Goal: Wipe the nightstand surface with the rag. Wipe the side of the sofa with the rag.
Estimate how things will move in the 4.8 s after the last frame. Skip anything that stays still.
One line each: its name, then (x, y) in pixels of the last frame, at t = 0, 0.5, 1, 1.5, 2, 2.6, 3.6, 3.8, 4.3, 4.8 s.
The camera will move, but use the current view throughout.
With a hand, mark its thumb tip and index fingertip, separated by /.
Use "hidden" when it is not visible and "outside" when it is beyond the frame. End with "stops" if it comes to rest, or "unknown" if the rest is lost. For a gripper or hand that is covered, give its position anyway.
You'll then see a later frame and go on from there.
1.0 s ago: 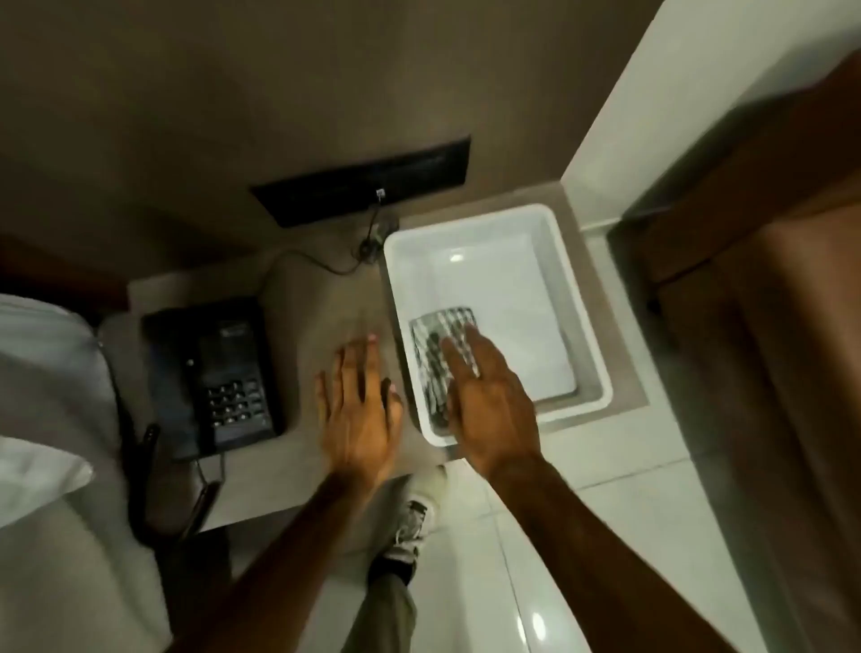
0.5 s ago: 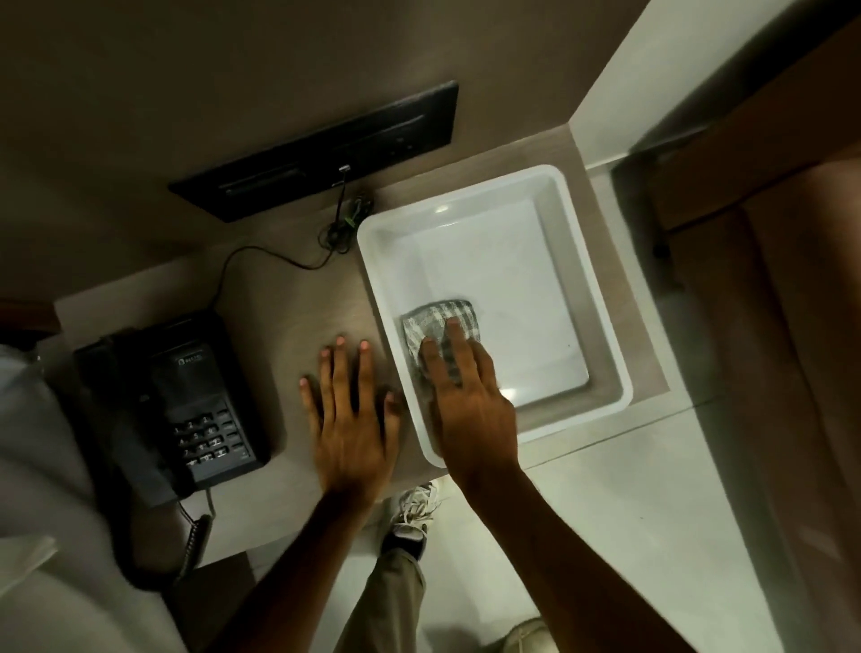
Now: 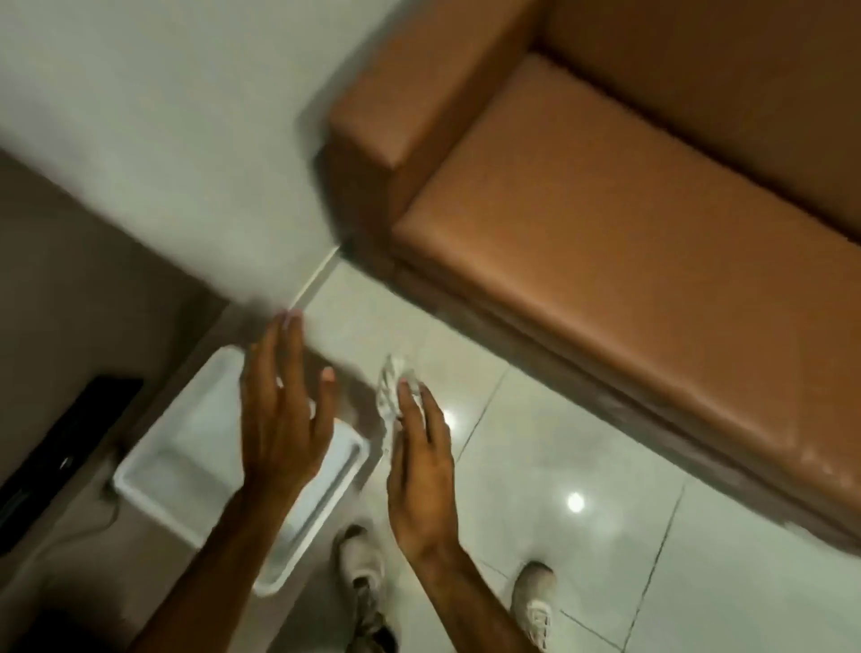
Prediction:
grey and white checked rag: (394, 397) (699, 492) (638, 419) (667, 438) (694, 458) (718, 477) (736, 479) (751, 493) (688, 454) (651, 432)
left hand: (325, 364)/(293, 319) (792, 425)/(841, 406) (770, 443)/(809, 434) (772, 445)/(811, 437) outside outside outside outside (774, 456)/(818, 454) (774, 456)/(818, 454)
right hand: (396, 421)/(403, 381) (713, 501)/(710, 489) (642, 420)/(630, 424) (668, 436)/(661, 444) (698, 458)/(692, 465) (724, 479)/(714, 480) (739, 478)/(736, 485) (751, 490)/(748, 496) (692, 453)/(682, 457) (654, 433)/(648, 438)

